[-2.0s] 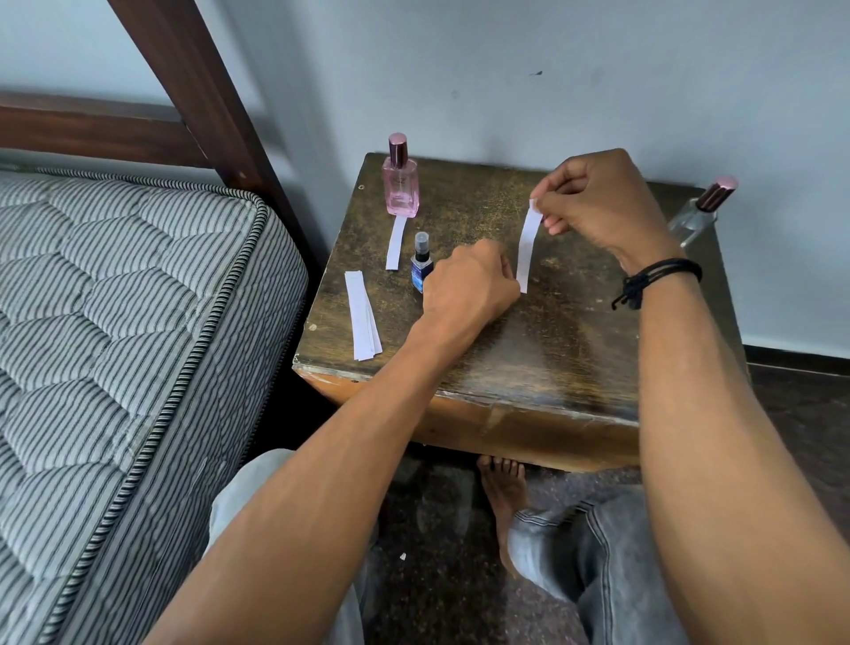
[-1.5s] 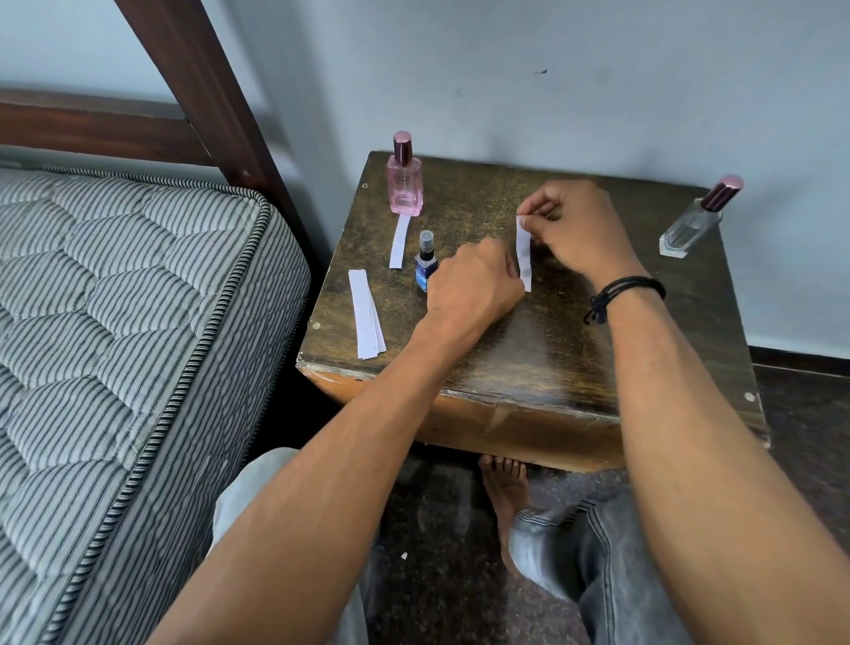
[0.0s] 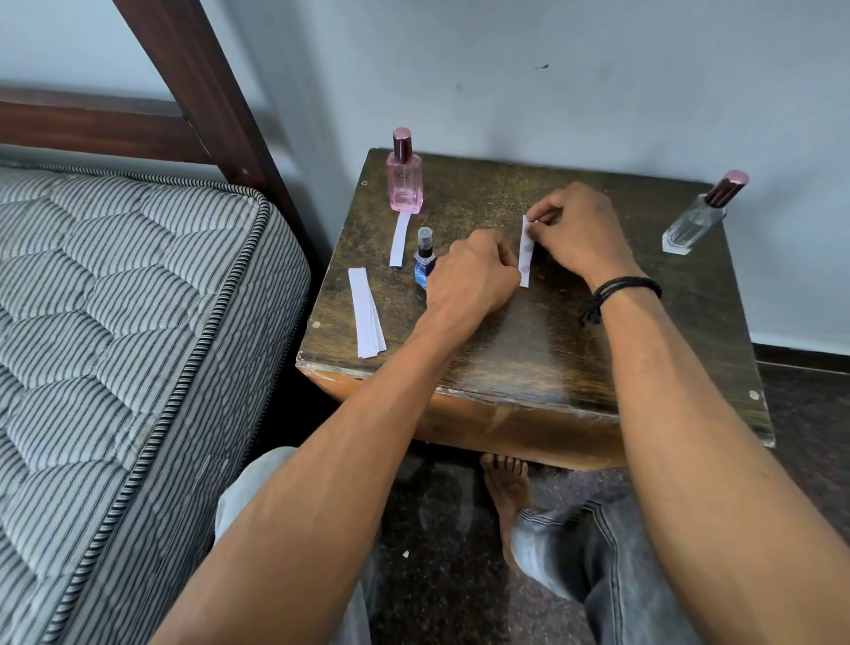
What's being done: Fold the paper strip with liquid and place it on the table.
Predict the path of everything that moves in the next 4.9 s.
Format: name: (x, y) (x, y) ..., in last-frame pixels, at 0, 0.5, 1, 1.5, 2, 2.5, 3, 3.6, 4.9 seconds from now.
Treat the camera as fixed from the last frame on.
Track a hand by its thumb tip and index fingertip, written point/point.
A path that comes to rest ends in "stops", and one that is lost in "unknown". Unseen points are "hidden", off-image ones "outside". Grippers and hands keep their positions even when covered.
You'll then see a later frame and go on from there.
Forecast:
small blue spray bottle: (424, 261) (424, 261) (424, 261) (424, 261) (424, 258) (475, 218) (537, 189) (541, 195) (534, 198)
left hand: (505, 271)/(515, 269) (505, 270)/(516, 267) (520, 281)/(506, 290) (425, 292)/(411, 306) (404, 285)/(409, 266) (447, 255)/(457, 230) (498, 238)/(521, 195) (513, 244)/(530, 198) (499, 241)/(506, 225)
right hand: (531, 224)/(527, 217) (547, 205)/(538, 202) (558, 212)/(546, 209) (483, 260)/(476, 251) (422, 280)/(435, 267) (475, 233)/(471, 224) (535, 205)/(533, 189) (538, 211)/(537, 194) (555, 239)/(574, 204)

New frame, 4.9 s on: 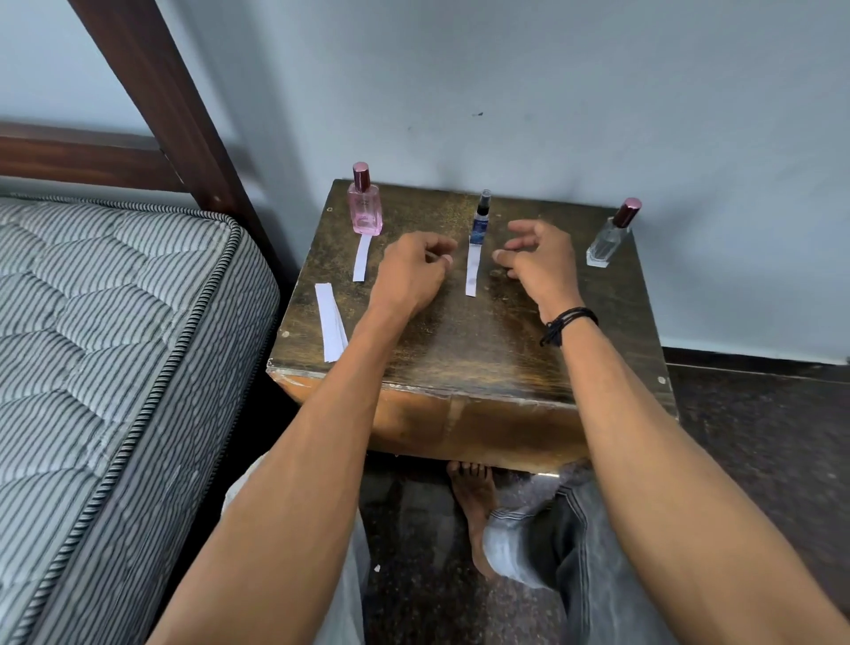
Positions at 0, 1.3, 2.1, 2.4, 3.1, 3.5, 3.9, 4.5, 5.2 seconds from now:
white paper strip: hidden (325, 318) (324, 325) (329, 321) (343, 305) (345, 290) (388, 243) (431, 256) (528, 298)
left hand: (447, 257)/(454, 243) (318, 304)/(318, 280) (315, 302)/(319, 283) (320, 318)/(316, 286) (342, 304)/(326, 287) (326, 312)/(322, 291) (326, 310)/(320, 286) (319, 279)/(306, 258) (467, 280)/(469, 274)
right hand: (496, 255)/(511, 225) (319, 361)/(325, 328) (340, 325)/(332, 323) (353, 306)/(339, 301) (370, 292)/(358, 283) (384, 278)/(375, 263) (434, 240)/(429, 226) (471, 252)/(476, 233) (543, 298)/(532, 286)

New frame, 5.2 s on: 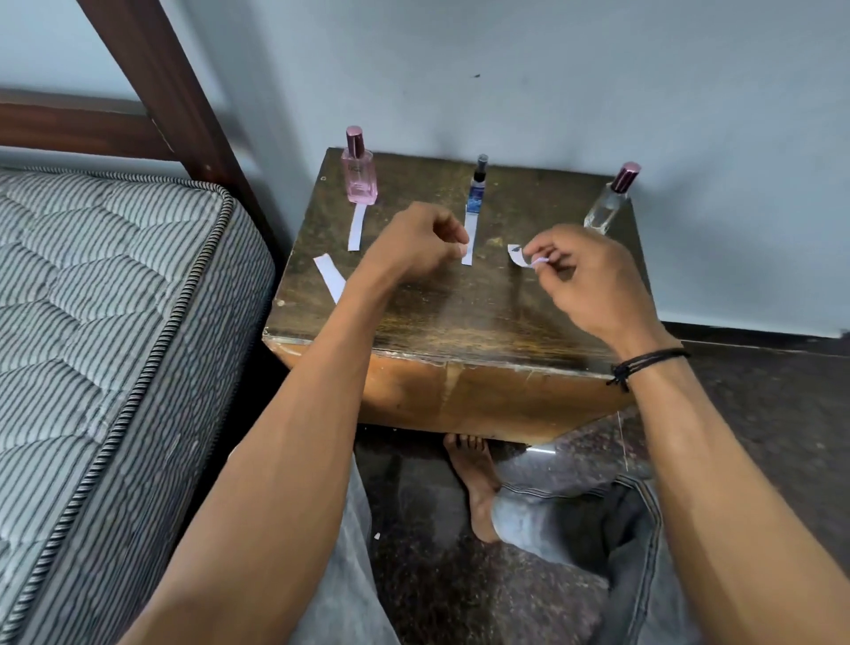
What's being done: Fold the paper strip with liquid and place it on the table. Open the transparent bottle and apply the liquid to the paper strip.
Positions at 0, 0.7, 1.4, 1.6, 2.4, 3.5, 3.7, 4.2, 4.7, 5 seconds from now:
white paper strip: (523, 258) (531, 285) stops
clear glass perfume bottle: (604, 209) (604, 209) (604, 209) (607, 207) (577, 216) (498, 247) (500, 244) (512, 235) (518, 230) (526, 234)
metallic pink bottle cap: (624, 177) (624, 177) (624, 177) (626, 177) (589, 179) (479, 213) (447, 195) (421, 228) (419, 236) (418, 235)
left hand: (463, 248)/(465, 242) (502, 265)/(506, 256) (498, 251)/(502, 251) (491, 248)/(496, 250) (491, 250)/(495, 253) (478, 208)/(469, 194) (441, 186)/(437, 176) (429, 224)/(433, 218) (421, 238)/(432, 229) (437, 233)/(438, 226)
right hand: (539, 264)/(528, 252) (558, 309)/(529, 304) (606, 229)/(636, 209) (582, 213)/(622, 191) (560, 210)/(567, 199) (483, 262)/(486, 233) (486, 260)/(493, 223) (498, 237)/(510, 197) (503, 229)/(522, 165) (509, 228)/(525, 170)

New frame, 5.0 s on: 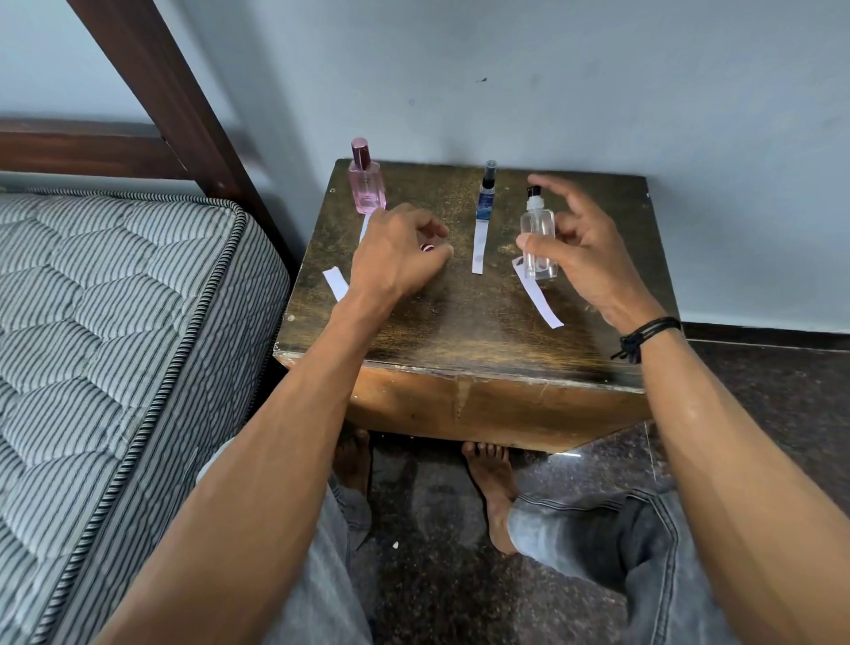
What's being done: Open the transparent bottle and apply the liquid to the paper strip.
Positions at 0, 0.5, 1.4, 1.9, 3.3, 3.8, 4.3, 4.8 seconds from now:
white paper strip: (535, 294) (535, 294) (536, 270) (525, 269) stops
clear glass perfume bottle: (538, 242) (579, 267) (560, 286) (544, 290) (552, 299) (557, 294) (547, 292) (551, 290)
left hand: (446, 243)/(447, 236) (525, 256)/(512, 250) (511, 249)/(513, 242) (510, 248)/(514, 248) (505, 242)/(506, 237) stops
right hand: (518, 237)/(535, 176) (550, 262)/(552, 218) (536, 292)/(532, 252) (521, 293)/(519, 261) (527, 307)/(523, 274) (530, 300)/(525, 267) stops

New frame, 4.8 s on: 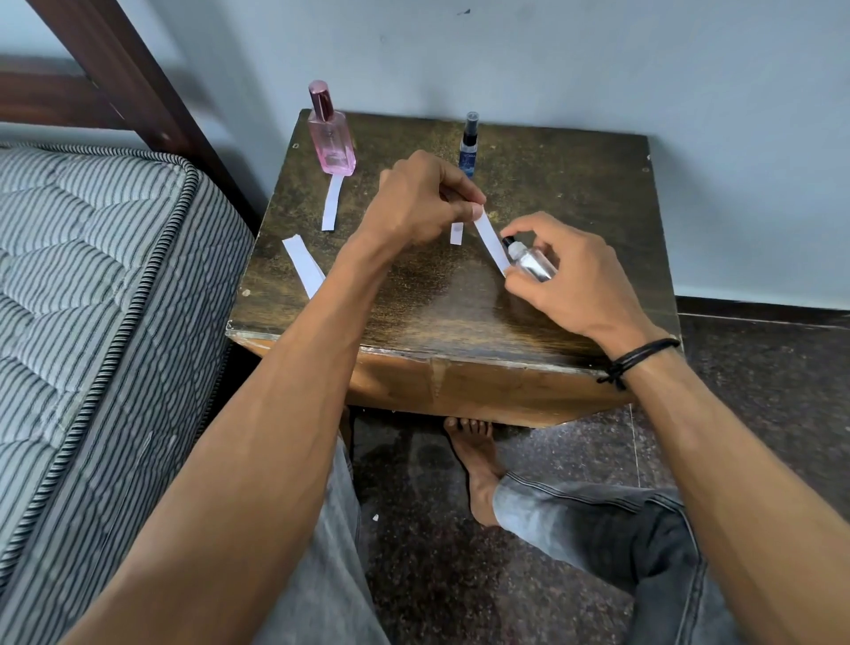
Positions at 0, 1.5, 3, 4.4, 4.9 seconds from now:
white paper strip: (494, 246) (493, 248) (494, 280) stops
clear glass perfume bottle: (535, 265) (547, 289) (543, 249) (535, 244) (532, 241)
metallic pink bottle cap: hidden hidden hidden (408, 208) (511, 157)
left hand: (482, 211)/(485, 203) (481, 210)/(482, 200) (494, 229)/(498, 220) (420, 228)/(432, 209) (510, 180)/(488, 138)
right hand: (507, 270)/(505, 232) (514, 297)/(516, 268) (531, 247)/(545, 209) (519, 272)/(528, 227) (519, 267)/(521, 219)

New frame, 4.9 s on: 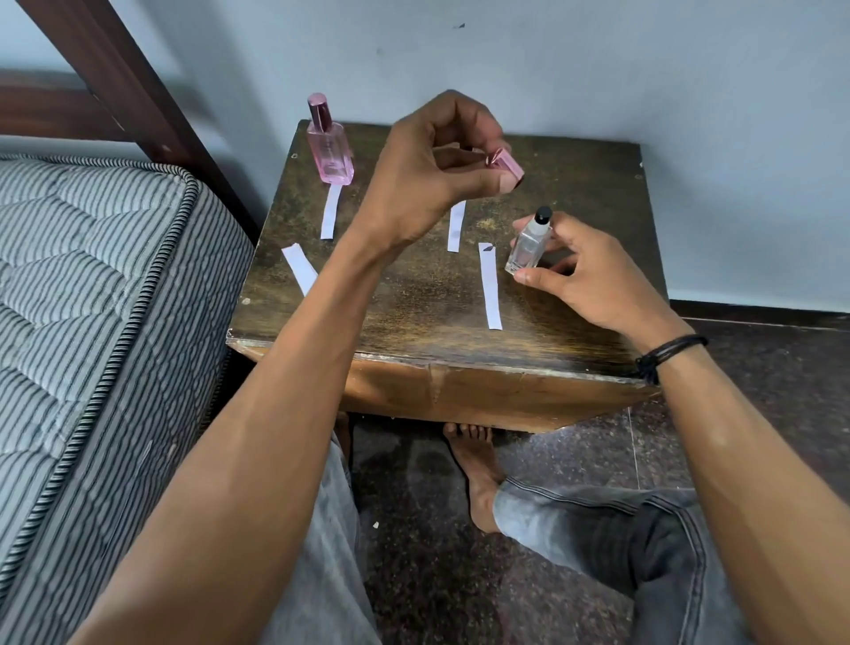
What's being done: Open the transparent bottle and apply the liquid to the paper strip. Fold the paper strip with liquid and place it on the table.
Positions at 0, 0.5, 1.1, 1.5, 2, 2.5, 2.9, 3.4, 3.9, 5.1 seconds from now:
white paper strip: (490, 286) (490, 286) (490, 286) (490, 286) (490, 286) (490, 286) (490, 286) (490, 286) (490, 286) (489, 267)
clear glass perfume bottle: (529, 247) (528, 248) (526, 251) (526, 251) (527, 251) (526, 251) (526, 251) (525, 241) (423, 206) (374, 242)
metallic pink bottle cap: (506, 166) (540, 200) (543, 214) (544, 215) (544, 214) (546, 209) (544, 215) (538, 207) (423, 157) (375, 214)
left hand: (506, 189)/(484, 148) (533, 217)/(525, 189) (535, 228)/(535, 201) (538, 230)/(541, 206) (538, 229)/(538, 204) (542, 229)/(539, 192) (544, 241)/(545, 193) (533, 245)/(535, 198) (438, 201)/(428, 140) (383, 184)/(371, 120)
right hand: (516, 274)/(517, 226) (513, 273)/(517, 232) (513, 272)/(518, 227) (514, 272)/(515, 228) (518, 273)/(516, 233) (516, 271)/(516, 235) (515, 270)/(515, 244) (514, 261)/(518, 246) (514, 228)/(509, 227) (504, 213)/(501, 214)

